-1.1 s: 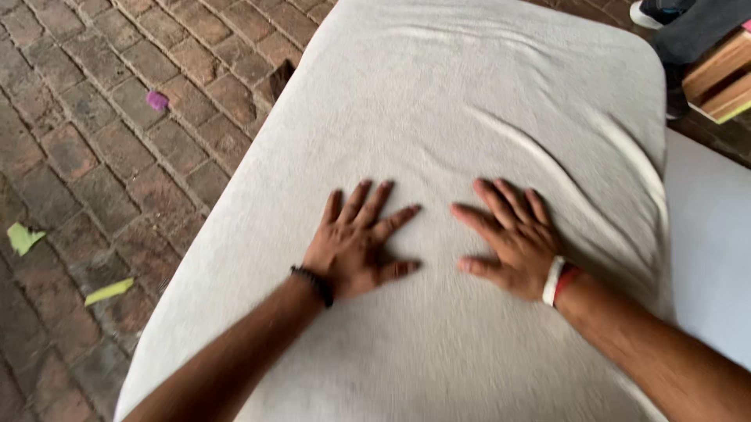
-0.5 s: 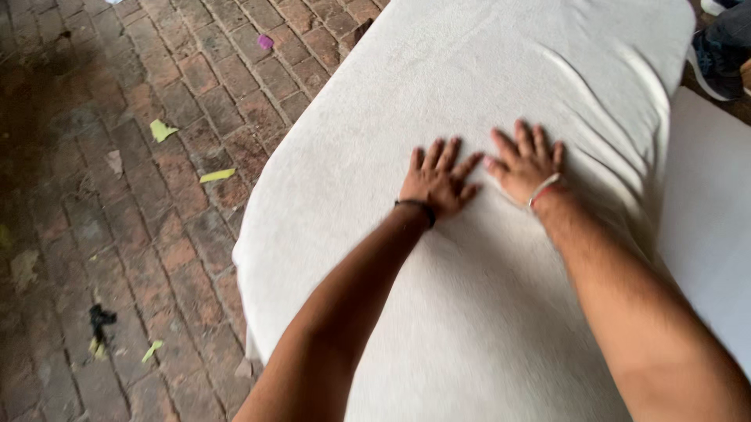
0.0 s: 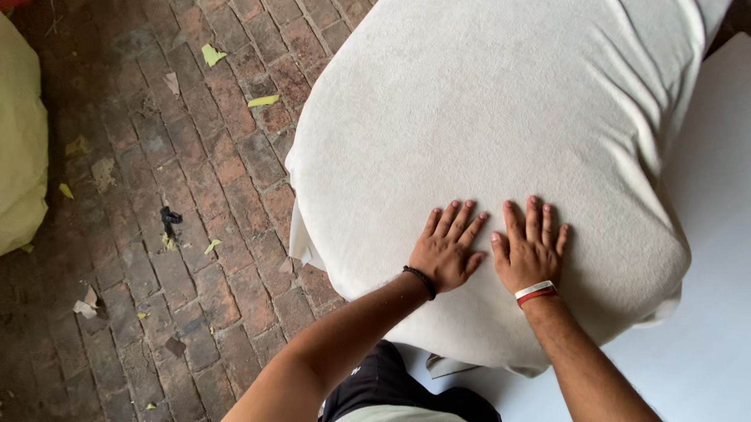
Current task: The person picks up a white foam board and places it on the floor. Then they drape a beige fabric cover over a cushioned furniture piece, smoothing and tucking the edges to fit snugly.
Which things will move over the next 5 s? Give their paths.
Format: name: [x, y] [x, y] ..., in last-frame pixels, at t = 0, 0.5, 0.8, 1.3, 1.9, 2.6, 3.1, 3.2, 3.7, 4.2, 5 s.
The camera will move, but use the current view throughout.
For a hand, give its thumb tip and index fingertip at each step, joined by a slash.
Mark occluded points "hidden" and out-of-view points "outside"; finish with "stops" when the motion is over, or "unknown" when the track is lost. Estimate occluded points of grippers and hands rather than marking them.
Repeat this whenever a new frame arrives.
beige fabric cover: [493, 158] [528, 204] [593, 204] [589, 254] outside outside stops
left hand: [482, 255]/[482, 213] [501, 270]/[495, 221] [575, 305]/[581, 255] [571, 294]/[576, 246] [468, 367]/[485, 331] outside/[406, 417] outside/[393, 416] outside/[392, 417] outside/[393, 420] outside/[394, 417] outside
right hand: [494, 237]/[509, 203] [519, 276]/[547, 243] [574, 293]/[617, 269] [569, 285]/[609, 260] [496, 368]/[520, 345] outside outside outside outside outside outside

